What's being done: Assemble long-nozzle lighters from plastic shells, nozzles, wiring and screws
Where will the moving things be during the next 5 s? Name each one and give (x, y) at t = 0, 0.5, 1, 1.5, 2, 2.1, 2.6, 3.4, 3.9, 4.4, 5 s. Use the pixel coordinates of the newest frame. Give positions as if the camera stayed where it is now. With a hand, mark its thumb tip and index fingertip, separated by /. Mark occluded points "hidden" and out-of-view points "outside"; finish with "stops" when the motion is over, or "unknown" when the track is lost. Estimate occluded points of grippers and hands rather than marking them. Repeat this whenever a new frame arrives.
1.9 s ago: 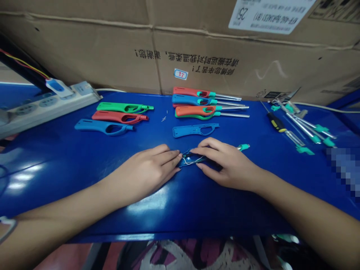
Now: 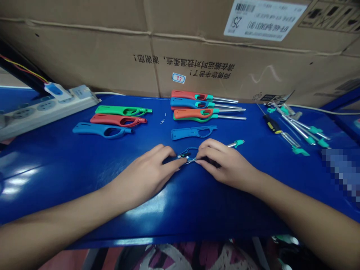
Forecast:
right hand: (201, 161)/(197, 161) (201, 161)/(194, 150) (202, 161)/(197, 159) (204, 161)/(197, 158) (203, 161)/(196, 156) (203, 161)/(197, 156) (203, 161)/(197, 157) (203, 161)/(195, 155) (204, 163)/(190, 159) (203, 163)/(190, 155) (204, 164)/(189, 158)

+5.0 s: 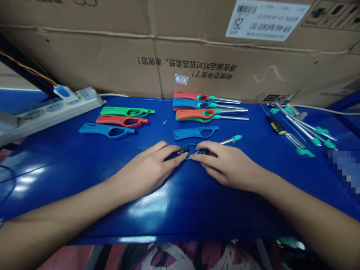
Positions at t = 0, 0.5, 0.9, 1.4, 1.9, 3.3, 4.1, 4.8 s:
open blue lighter shell with nozzle and wiring: (190, 154) (191, 157) (194, 160) (194, 164) (197, 168) (199, 172) (204, 175) (203, 180)
left hand: (177, 166)/(190, 156) (181, 170)/(190, 151) (183, 174)/(194, 164) (185, 175)/(195, 155) (187, 177)/(198, 158) (200, 164)/(198, 161) (195, 174)/(204, 170) (194, 176)/(203, 173)
right hand: (206, 165)/(191, 158) (201, 164)/(197, 161) (202, 160)/(203, 161) (198, 169)/(199, 165) (203, 164)/(200, 161) (202, 171)/(200, 165) (202, 167)/(202, 169) (204, 169)/(206, 174)

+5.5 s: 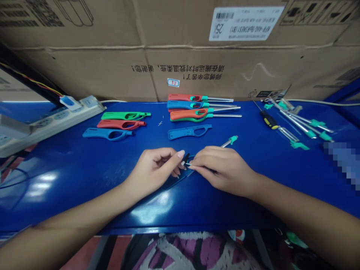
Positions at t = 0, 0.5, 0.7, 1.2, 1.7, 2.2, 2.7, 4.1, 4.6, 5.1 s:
open blue lighter shell with nozzle and wiring: (188, 169) (189, 165) (190, 165) (189, 167) (189, 171) (188, 172) (187, 172) (187, 180) (188, 173) (188, 170)
left hand: (187, 154)/(184, 167) (190, 161)/(188, 166) (189, 162)/(188, 165) (192, 163)/(189, 172) (192, 165)/(188, 170) (193, 167)/(187, 170) (193, 167)/(184, 169) (194, 176)/(183, 180) (185, 164)/(184, 164) (187, 182)/(189, 160)
right hand: (194, 168)/(192, 171) (193, 168)/(191, 171) (192, 166)/(191, 171) (193, 166)/(193, 171) (193, 168)/(191, 172) (192, 167)/(191, 171) (193, 168)/(188, 170) (195, 178)/(194, 181) (192, 168)/(192, 168) (192, 169)/(193, 165)

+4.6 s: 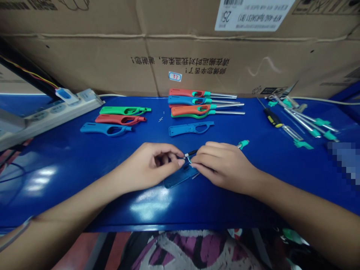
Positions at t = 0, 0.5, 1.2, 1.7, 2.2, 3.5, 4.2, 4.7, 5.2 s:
open blue lighter shell with nozzle and wiring: (190, 171) (189, 168) (194, 167) stops
left hand: (186, 161)/(185, 161) (188, 180)/(191, 157) (186, 174)/(191, 157) (187, 174)/(192, 159) (190, 171)/(192, 157) (190, 159)/(189, 166) stops
right hand: (194, 166)/(193, 166) (193, 166)/(194, 163) (198, 159)/(199, 161) (203, 158)/(203, 161) (201, 156)/(201, 158) (197, 160)/(197, 165) (198, 156)/(197, 162) (195, 159)/(194, 164) (196, 157)/(198, 162)

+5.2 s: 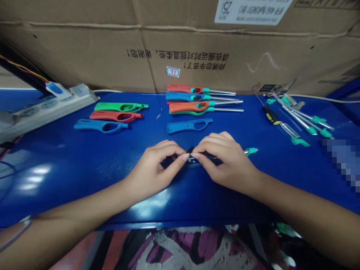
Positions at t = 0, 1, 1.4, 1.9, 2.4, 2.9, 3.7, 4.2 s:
open blue lighter shell with nozzle and wiring: (192, 164) (192, 163) (192, 163) (192, 164) (189, 164) (190, 166) (192, 171) (190, 179)
left hand: (189, 157)/(189, 164) (188, 159)/(188, 166) (189, 159)/(187, 167) (187, 157)/(184, 167) (188, 155)/(184, 170) (192, 160)/(188, 174) stops
right hand: (195, 154)/(196, 159) (196, 158)/(196, 161) (195, 156)/(196, 161) (196, 155)/(193, 161) (193, 162)/(190, 166) (191, 162)/(193, 169) (194, 160)/(195, 162) (192, 167)/(199, 174)

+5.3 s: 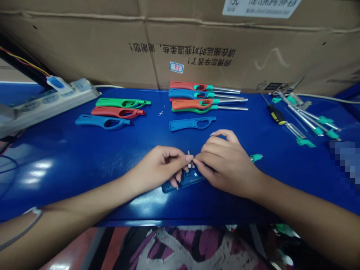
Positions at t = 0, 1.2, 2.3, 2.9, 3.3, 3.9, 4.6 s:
open blue lighter shell with nozzle and wiring: (193, 176) (193, 168) (193, 168) (191, 169) (190, 170) (191, 167) (192, 162)
left hand: (196, 157)/(189, 171) (187, 159)/(192, 157) (187, 177)/(192, 161) (192, 160)/(189, 166) (194, 161)/(187, 169) (192, 163)/(187, 169) (195, 170)/(192, 156)
right hand: (196, 159)/(200, 166) (200, 158)/(198, 158) (202, 166)/(207, 174) (199, 166)/(202, 171) (195, 167)/(201, 170) (197, 168)/(200, 174) (198, 156)/(193, 155)

